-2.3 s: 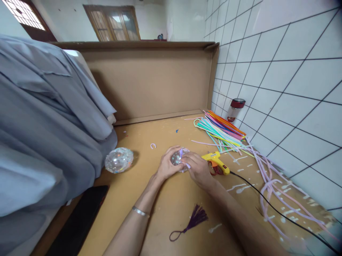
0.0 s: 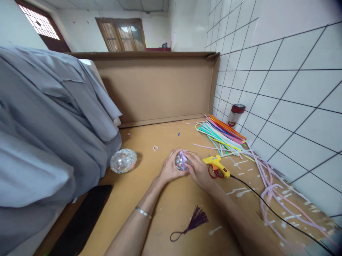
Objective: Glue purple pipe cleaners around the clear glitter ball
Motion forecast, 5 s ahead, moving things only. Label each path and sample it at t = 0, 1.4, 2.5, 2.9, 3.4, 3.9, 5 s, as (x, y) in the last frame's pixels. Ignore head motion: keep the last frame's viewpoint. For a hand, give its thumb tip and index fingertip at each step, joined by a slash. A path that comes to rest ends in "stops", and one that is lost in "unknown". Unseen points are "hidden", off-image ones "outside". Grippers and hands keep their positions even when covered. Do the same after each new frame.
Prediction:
clear glitter ball: (181, 161) (183, 160) (178, 155) stops
purple pipe cleaner: (183, 159) (182, 158) (170, 151) (169, 151) (171, 151) (175, 152) (175, 152)
left hand: (187, 170)/(183, 151) (189, 170)/(182, 151) (180, 158)/(174, 148) (179, 158)/(174, 147) (182, 158)/(174, 148) (185, 161)/(174, 147) (186, 164)/(176, 147)
right hand: (188, 163)/(182, 154) (195, 162)/(190, 153) (188, 166)/(183, 163) (187, 167)/(181, 166) (184, 167)/(181, 166) (185, 166)/(184, 169) (180, 168)/(186, 150)

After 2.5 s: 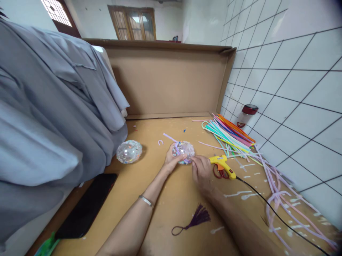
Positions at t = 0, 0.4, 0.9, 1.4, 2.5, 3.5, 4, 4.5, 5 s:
clear glitter ball: (184, 151) (183, 152) (184, 152) (185, 152) (186, 153) (187, 155) (186, 156) (183, 157) (184, 160)
purple pipe cleaner: (176, 146) (176, 147) (178, 147) (182, 148) (182, 148) (184, 152) (183, 151) (182, 152) (184, 155)
left hand: (186, 155)/(180, 144) (185, 154)/(180, 144) (188, 155)/(180, 144) (191, 158)/(180, 143) (191, 161)/(182, 143) (182, 156)/(184, 143) (187, 163)/(186, 145) (186, 167)/(183, 146) (183, 165)/(184, 148)
right hand: (194, 164)/(189, 160) (193, 165)/(187, 163) (189, 164)/(187, 163) (190, 164)/(189, 166) (185, 165)/(192, 147) (186, 165)/(193, 148) (184, 166)/(192, 151) (187, 163)/(187, 155) (189, 161)/(190, 157)

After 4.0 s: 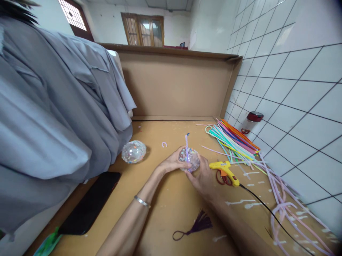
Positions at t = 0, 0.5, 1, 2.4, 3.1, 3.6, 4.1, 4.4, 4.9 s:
purple pipe cleaner: (187, 154) (186, 155) (188, 158) (191, 160) (191, 158) (191, 159) (193, 160) stops
left hand: (191, 167)/(190, 149) (189, 171)/(187, 149) (186, 169)/(188, 151) (192, 175)/(192, 150) (191, 174)/(192, 150) (192, 176)/(192, 150) (193, 177)/(195, 152) stops
right hand: (187, 169)/(196, 154) (191, 167)/(191, 158) (193, 165)/(194, 160) (195, 165)/(198, 161) (191, 167)/(197, 161) (195, 165)/(197, 162) (196, 165)/(200, 164) (197, 164)/(201, 164) (199, 161)/(203, 165)

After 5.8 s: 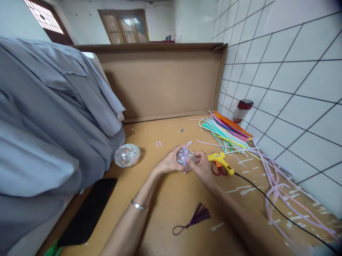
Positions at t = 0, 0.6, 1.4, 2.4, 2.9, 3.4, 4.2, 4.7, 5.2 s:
purple pipe cleaner: (185, 154) (180, 153) stops
purple pipe cleaner: hidden hidden hidden hidden hidden hidden (236, 125) (248, 117) (228, 123)
left hand: (187, 171)/(186, 147) (184, 158)/(184, 151) (187, 162)/(182, 146) (189, 161)/(180, 145) (188, 160)/(180, 145) (188, 160)/(180, 144) stops
right hand: (188, 160)/(193, 156) (186, 165)/(186, 151) (186, 166)/(186, 149) (215, 136)/(211, 136) (240, 133)/(235, 132) (235, 133)/(238, 131) (246, 129)/(246, 126) (247, 113)/(245, 112) (219, 132)/(219, 130)

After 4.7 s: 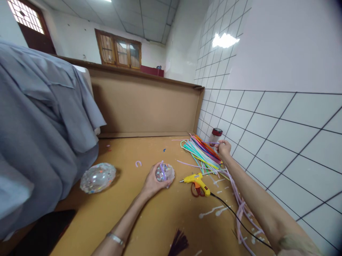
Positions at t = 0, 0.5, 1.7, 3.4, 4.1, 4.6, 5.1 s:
clear glitter ball: (165, 174) (164, 174) (158, 172) (162, 173) (163, 173) (167, 180) (169, 182)
purple pipe cleaner: (162, 171) (163, 172) (153, 167) (159, 170) (161, 171) (170, 175) (172, 177)
purple pipe cleaner: (218, 143) (204, 148) (175, 180) (176, 235) (164, 227) (165, 234) (165, 232)
dark purple tassel: (178, 243) (178, 243) (178, 243) (178, 243) outside outside outside
left hand: (169, 181)/(163, 163) (170, 182)/(163, 163) (163, 177)/(153, 162) (168, 179)/(158, 162) (169, 180)/(161, 163) (171, 188)/(170, 169) (172, 191)/(171, 170)
right hand: (218, 139)/(216, 139) (198, 155)/(198, 153) (175, 197)/(172, 193) outside (167, 236)/(162, 237) (172, 176)/(168, 173) (174, 176)/(171, 175)

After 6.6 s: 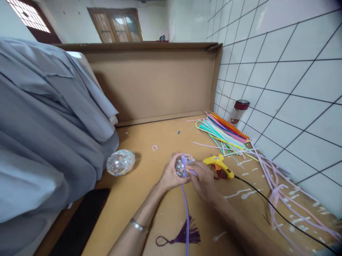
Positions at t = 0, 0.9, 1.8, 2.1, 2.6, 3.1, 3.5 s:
clear glitter ball: (184, 166) (178, 160) (184, 162) stops
purple pipe cleaner: (185, 164) (174, 157) (182, 159) stops
purple pipe cleaner: (187, 213) (185, 205) (186, 210) stops
yellow hot glue gun: (219, 164) (217, 158) (205, 150) stops
left hand: (188, 177)/(184, 154) (184, 166)/(174, 149) (190, 173)/(183, 151) (190, 173)/(184, 151) stops
right hand: (189, 168)/(185, 169) (217, 161)/(223, 158) (209, 155)/(212, 155) (208, 155)/(213, 153) (207, 155)/(211, 154) (208, 155)/(211, 155) (206, 155)/(211, 156)

